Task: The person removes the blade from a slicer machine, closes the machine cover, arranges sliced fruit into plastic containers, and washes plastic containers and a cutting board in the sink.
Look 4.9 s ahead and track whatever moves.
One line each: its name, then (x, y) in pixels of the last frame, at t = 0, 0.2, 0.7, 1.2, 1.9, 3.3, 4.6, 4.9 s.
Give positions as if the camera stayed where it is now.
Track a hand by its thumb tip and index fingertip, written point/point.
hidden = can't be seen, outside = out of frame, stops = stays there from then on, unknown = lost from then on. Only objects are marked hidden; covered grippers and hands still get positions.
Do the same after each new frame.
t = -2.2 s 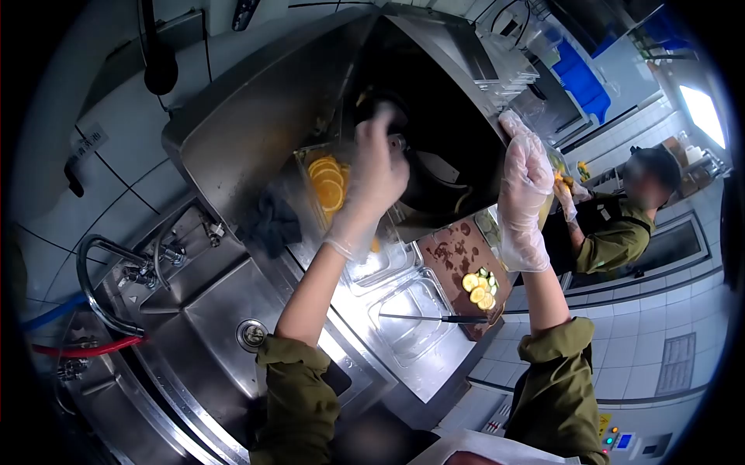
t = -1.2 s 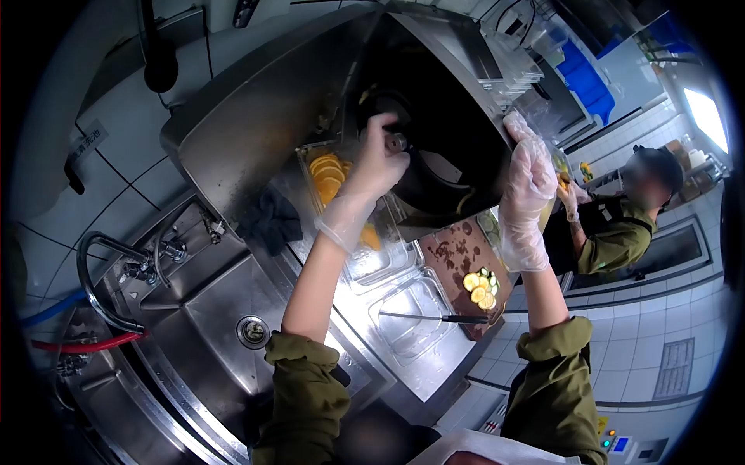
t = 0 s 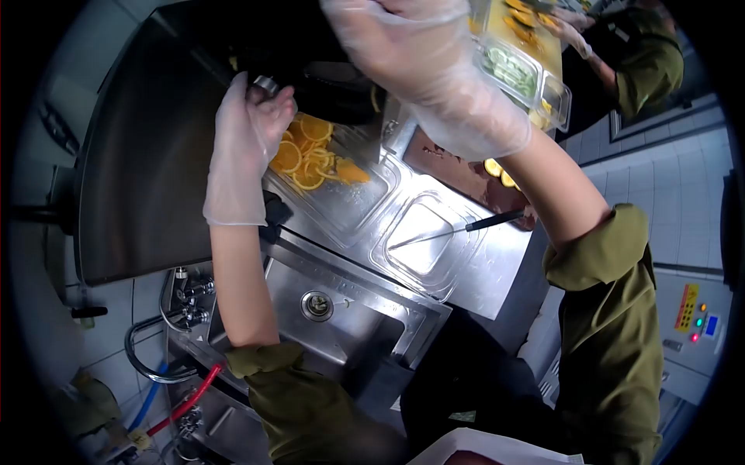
black round slicer blade disc: (312, 79) (312, 79) (312, 79) (312, 79) (287, 76) (266, 126) (263, 118) (259, 105)
left hand: (246, 74)/(272, 82) (252, 71)/(271, 83) (259, 74)/(267, 82) (258, 70)/(270, 74) (249, 80)/(252, 87) (258, 155)/(246, 145) (252, 117)/(249, 104) (256, 96)/(247, 95)

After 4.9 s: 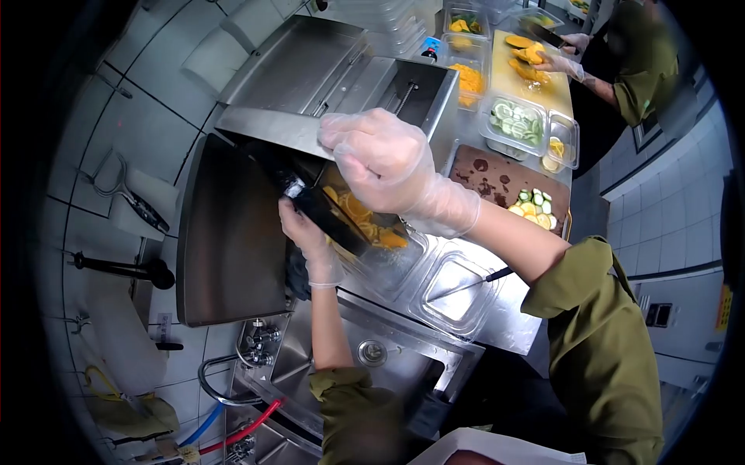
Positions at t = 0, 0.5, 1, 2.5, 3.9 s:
black round slicer blade disc: (310, 200) (328, 183) (335, 172) (312, 173) (319, 165)
left hand: (306, 194)/(300, 193) (319, 187)/(306, 189) (324, 171)/(312, 179) (311, 176)/(315, 188) (310, 175)/(315, 180)
right hand: (353, 152)/(339, 146) (344, 148)/(337, 148) (344, 142)/(327, 137) (340, 161)/(331, 133) (340, 158)/(330, 136)

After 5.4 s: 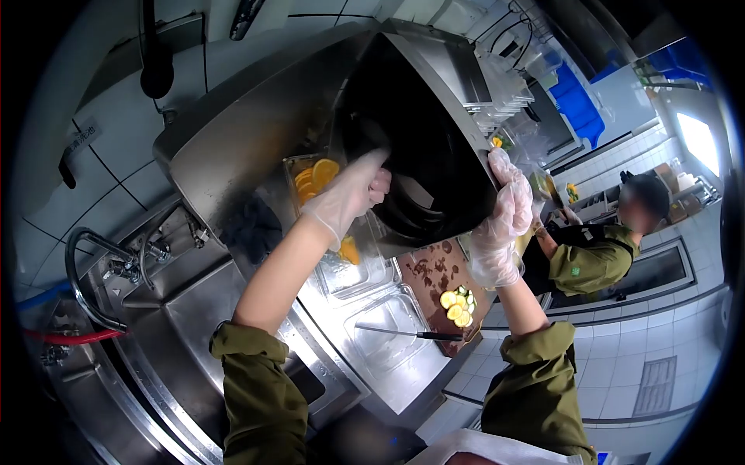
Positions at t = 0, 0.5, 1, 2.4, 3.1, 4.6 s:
black round slicer blade disc: (398, 174) (396, 158) stops
small metal locking nut: hidden hidden (348, 189) (377, 170) (364, 162) (376, 161)
left hand: (388, 151)/(379, 163) (399, 153)/(392, 175) (356, 197)/(361, 175) (387, 153)/(378, 161) (384, 135)/(358, 136) (354, 138)/(328, 122)
right hand: (505, 192)/(494, 162) (504, 183)/(494, 161) (508, 186)/(494, 162) (511, 213)/(519, 193) (368, 163)/(364, 151) (364, 212)/(343, 202)

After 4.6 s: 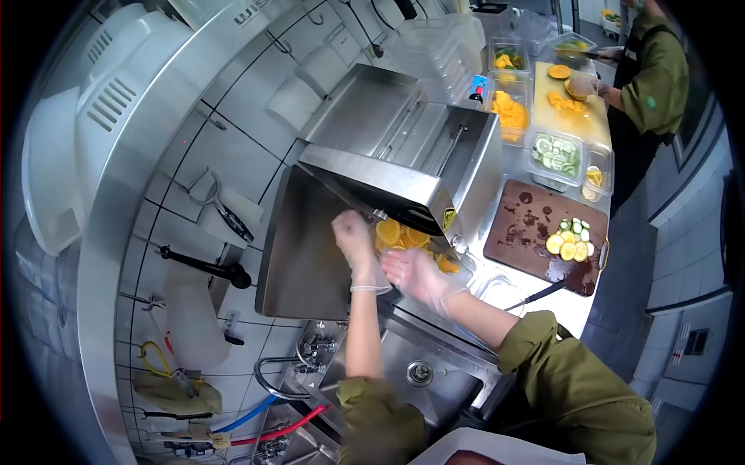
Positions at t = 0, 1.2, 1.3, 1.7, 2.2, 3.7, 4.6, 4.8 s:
large steel slicer blade cover: (303, 250) (313, 250) (329, 254) (391, 206) (393, 200) (384, 198) (379, 172) (379, 172)
left hand: (360, 211)/(344, 212) (270, 307)/(257, 307) (300, 307)/(286, 309) (435, 214)/(420, 170) (436, 191)/(441, 167) (426, 189)/(438, 169) (431, 162)/(437, 160) (326, 118)/(314, 134)
right hand: (401, 249)/(385, 253) (465, 251)/(451, 252) (464, 253)/(449, 253) (462, 250)/(455, 247) (464, 241)/(456, 236) (449, 263)/(461, 246) (463, 190)/(490, 140) (467, 188)/(490, 139)

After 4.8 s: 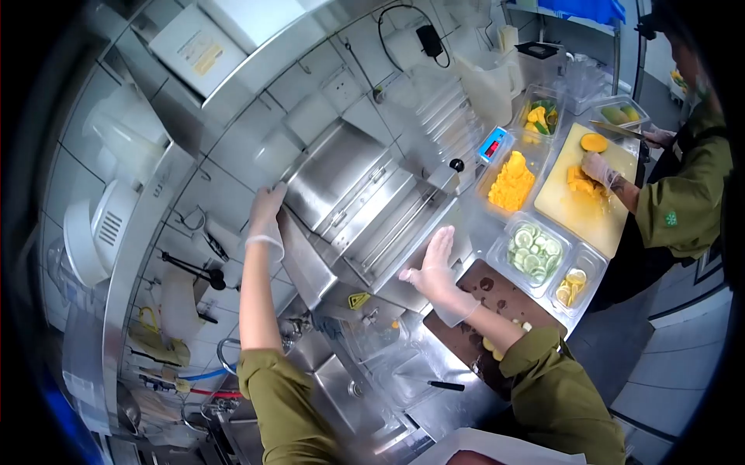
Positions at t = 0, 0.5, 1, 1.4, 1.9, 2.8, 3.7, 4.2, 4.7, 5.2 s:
steel slicer hopper lid: (334, 174) (337, 176) (385, 204) (362, 195) stops
clear container of orange slices: (375, 331) (375, 331) (375, 331) (375, 331) (375, 331) (375, 331) (353, 328) (368, 341) stops
empty clear plastic container: (413, 378) (413, 378) (413, 378) (413, 378) (413, 378) (413, 378) (433, 396) (452, 402) (433, 404) (433, 404)
black-handled kitchen knife: (430, 382) (430, 382) (430, 382) (430, 382) (430, 382) (430, 382) (430, 382) (430, 382) (438, 429) (434, 416)
orange peel scraps: hidden hidden hidden hidden hidden hidden (341, 267) (341, 267) (341, 267) (338, 307)
left hand: (286, 187)/(282, 192) (292, 204)/(275, 186) (400, 258)/(409, 198) (359, 271)/(356, 245) (328, 242)/(328, 242) (273, 265)/(263, 255) (346, 356)/(338, 334) (365, 375)/(349, 352) (339, 359)/(329, 354) (353, 261)/(353, 260)
right hand: (399, 275)/(445, 231) (403, 276)/(447, 230) (404, 275)/(447, 229) (404, 275)/(447, 229) (386, 250)/(424, 211) (383, 253)/(398, 223) (454, 390)/(467, 382) (466, 406)/(489, 400) (456, 433)/(461, 432) (463, 437)/(472, 432)

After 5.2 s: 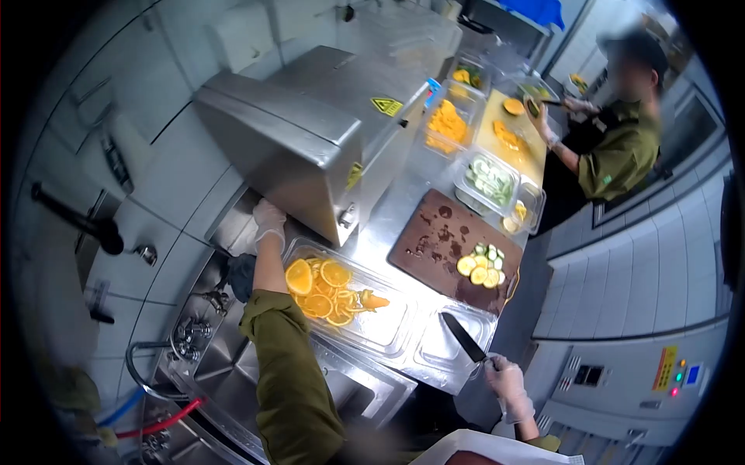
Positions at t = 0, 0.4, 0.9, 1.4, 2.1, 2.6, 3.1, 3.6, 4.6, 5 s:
black-handled kitchen knife: (471, 345) (474, 346) (477, 345) (344, 393) (212, 385) (215, 402) outside (128, 410) (73, 307) hidden
orange peel scraps: (266, 265) (266, 304) (268, 343) (296, 373) stops
left hand: (280, 202)/(278, 202) (277, 203)/(276, 203) (264, 348)/(263, 346) (212, 320)/(198, 314) (222, 399)/(212, 393) (202, 414)/(194, 410) unknown
right hand: (489, 362)/(490, 356) (490, 366)/(491, 358) (504, 363)/(498, 358) (378, 401)/(371, 393) (221, 388)/(220, 397) (202, 327)/(204, 327) (200, 324)/(197, 316) (110, 436)/(106, 414) (66, 329)/(60, 319) (91, 375)/(70, 359)

